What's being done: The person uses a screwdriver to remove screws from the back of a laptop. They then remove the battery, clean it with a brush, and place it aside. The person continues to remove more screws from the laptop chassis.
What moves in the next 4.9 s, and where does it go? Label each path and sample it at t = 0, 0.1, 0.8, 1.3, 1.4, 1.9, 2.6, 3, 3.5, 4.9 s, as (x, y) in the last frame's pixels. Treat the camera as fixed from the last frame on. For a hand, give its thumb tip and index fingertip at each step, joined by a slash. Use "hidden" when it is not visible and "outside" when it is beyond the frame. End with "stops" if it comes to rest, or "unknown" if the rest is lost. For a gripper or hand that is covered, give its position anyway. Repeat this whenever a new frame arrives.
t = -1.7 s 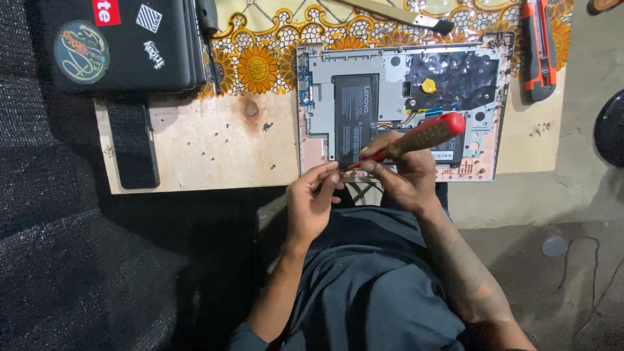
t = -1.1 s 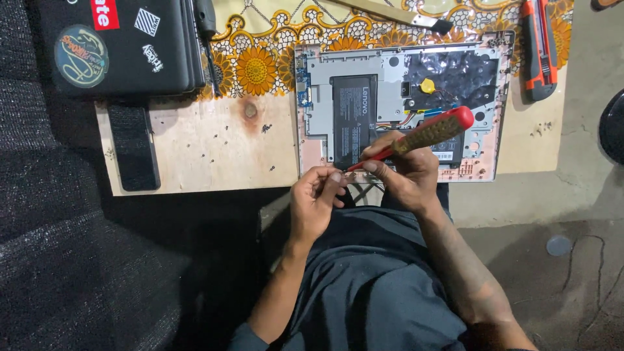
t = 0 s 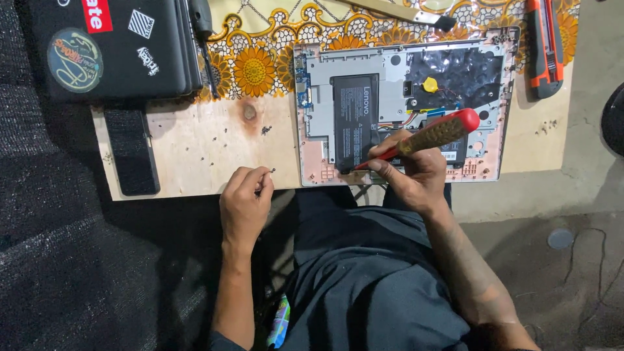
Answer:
red-handled screwdriver: (417, 141) (417, 142) (428, 91) (372, 56) (371, 56) (371, 58) (348, 59) (353, 62) (357, 63) (318, 64)
left hand: (266, 176)/(267, 172) (266, 176)/(267, 172) (259, 179)/(261, 172) (342, 186)/(343, 178) (341, 186)/(344, 179) (322, 180)/(321, 166) (305, 147)/(297, 124) (356, 83)/(367, 29) (360, 80)/(375, 34) (344, 75)/(319, 62)
right hand: (373, 162)/(373, 152) (372, 162)/(372, 153) (371, 93)/(369, 87) (344, 75)/(343, 72) (343, 76)/(344, 72) (341, 75)/(343, 72) (335, 81)/(333, 74) (349, 82)/(349, 83) (347, 83)/(346, 81) (323, 75)/(330, 71)

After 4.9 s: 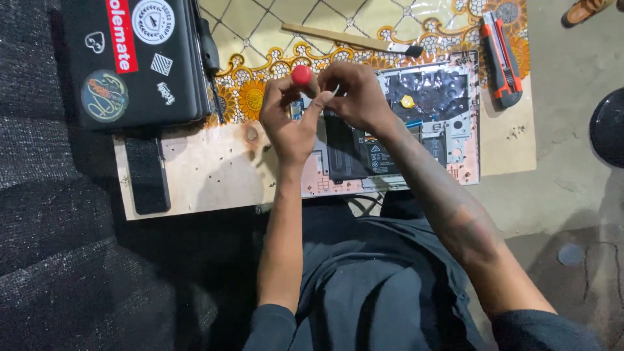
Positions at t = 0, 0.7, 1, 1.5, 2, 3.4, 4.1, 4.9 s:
red-handled screwdriver: (308, 85) (298, 86) (320, 60) (329, 61) (324, 67) (390, 69) (405, 59) (387, 65)
left hand: (329, 92)/(308, 83) (326, 94)/(306, 88) (315, 123)/(310, 110) (320, 126)/(306, 108) (321, 124)/(311, 107) (264, 181)/(260, 175) (266, 188)/(266, 186) (254, 186)/(254, 181)
right hand: (314, 95)/(319, 91) (314, 98)/(307, 90) (311, 98)/(318, 84) (308, 94)/(314, 81) (312, 89)/(316, 88) (364, 92)/(359, 84) (381, 72)/(377, 73) (369, 80)/(368, 85)

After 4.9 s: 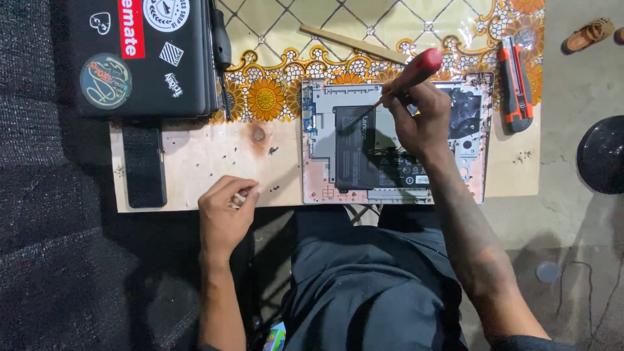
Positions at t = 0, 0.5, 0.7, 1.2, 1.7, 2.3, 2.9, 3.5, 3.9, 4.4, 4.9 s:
red-handled screwdriver: (408, 78) (397, 79) (414, 79) (393, 76) (386, 72) (381, 78) (402, 79) (415, 72) (433, 72) (482, 112) (484, 157)
left hand: (258, 189)/(259, 184) (374, 92)/(389, 48) (416, 88)/(435, 63) (411, 94)/(404, 57) (397, 93)/(390, 67) (397, 94)/(384, 75) (403, 90)/(389, 71) (360, 121)/(362, 107) (367, 121)/(368, 111) (300, 174)/(295, 166) (264, 191)/(267, 189)
right hand: (387, 91)/(386, 96) (388, 97)/(383, 100) (393, 103)/(390, 107) (380, 94)/(377, 94) (369, 93)/(373, 96) (370, 99)/(381, 99) (374, 100)/(379, 107) (382, 92)/(385, 88) (384, 96)/(387, 89) (420, 127)/(428, 116) (419, 159)/(427, 155)

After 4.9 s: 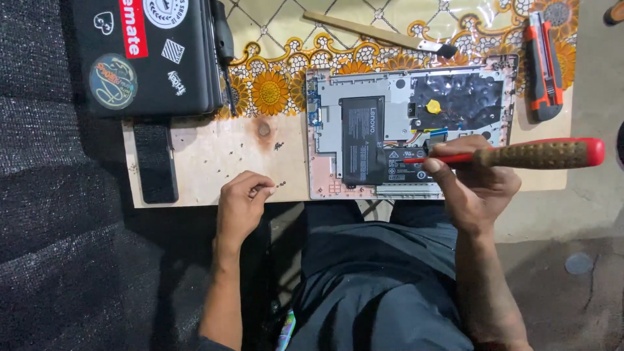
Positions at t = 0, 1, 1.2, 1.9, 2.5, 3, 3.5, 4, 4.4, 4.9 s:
red-handled screwdriver: (502, 156) (533, 198) (490, 188) (477, 181) (478, 179) (478, 178) (528, 198) (557, 234) (562, 156) outside
black L-shaped laptop battery: (365, 156) (365, 156) (365, 156) (367, 157) (367, 157) (365, 158) (395, 166) (389, 194) (306, 191) (318, 232)
left hand: (271, 187)/(274, 185) (273, 191)/(271, 183) (267, 191)/(266, 179) (339, 197)/(343, 189) (344, 198)/(348, 188) (347, 198)/(349, 184) (363, 194)/(362, 177) (354, 196)/(365, 183) (292, 196)/(298, 182) (330, 216)/(351, 226)
right hand: (430, 158)/(438, 153) (495, 168)/(497, 169) (449, 178)/(466, 168) (451, 184)/(458, 165) (442, 194)/(455, 156) (444, 197)/(454, 155) (477, 214)/(500, 168) (495, 253)/(532, 211) (510, 112)/(512, 100) (409, 5)/(429, 2)

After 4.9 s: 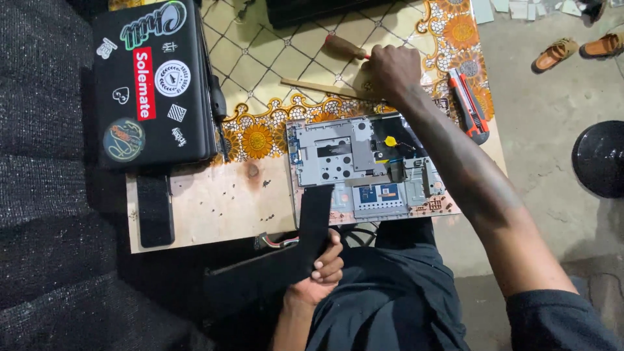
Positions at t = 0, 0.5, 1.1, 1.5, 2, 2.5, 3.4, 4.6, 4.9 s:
red-handled screwdriver: (359, 53) (340, 77) stops
black L-shaped laptop battery: (308, 253) (315, 256) (324, 248) (327, 233) (332, 242) (324, 233) (332, 192) (350, 246) (336, 245)
long wooden-handled brush: (339, 91) (339, 92) (435, 159) (428, 282) (472, 239) (432, 290) (452, 276) (495, 258) (456, 278)
left hand: (316, 234)/(336, 241) (327, 240)/(334, 259) (298, 224)/(342, 209) (304, 208)/(352, 198) (314, 215)/(351, 198) (297, 207)/(339, 189) (313, 183)/(309, 143) (344, 203)/(343, 219) (328, 200)/(332, 214)
right hand: (364, 68)/(378, 65) (329, 98)/(339, 92) (378, 155)/(394, 147) (400, 286)/(391, 281) (458, 246)/(429, 237) (416, 292)/(411, 286) (437, 281)/(440, 287) (530, 274)/(531, 269) (455, 287)/(449, 277)

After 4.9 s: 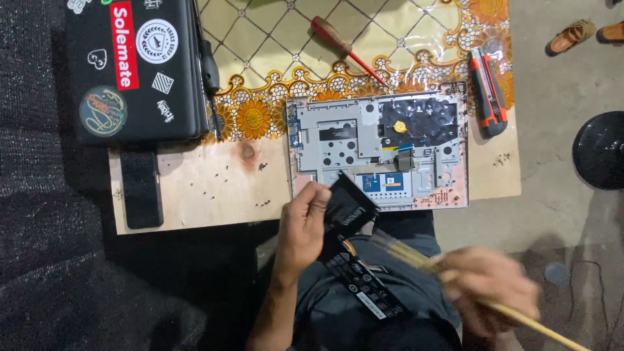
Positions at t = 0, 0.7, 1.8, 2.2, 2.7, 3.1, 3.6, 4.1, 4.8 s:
black L-shaped laptop battery: (331, 239) (286, 253) (296, 260) (296, 263) (295, 262) (295, 263) (303, 263) (324, 241) (314, 247)
long wooden-handled brush: (458, 283) (400, 233) (486, 223) (370, 184) (385, 198) (372, 212) (457, 213) (387, 253) (385, 289)
left hand: (324, 192)/(329, 206) (288, 195)/(307, 201) (304, 199)/(325, 202) (302, 199)/(326, 201) (305, 198)/(325, 197) (303, 199)/(321, 203) (307, 197)/(322, 207) (301, 190)/(301, 184) (164, 201)/(137, 197)
right hand: (456, 292)/(450, 279) (381, 224)/(377, 221) (448, 209)/(452, 209) (354, 176)/(349, 174) (369, 198)/(356, 197) (377, 222)/(351, 212) (421, 216)/(401, 217) (371, 287)/(338, 240) (379, 295)/(346, 270)

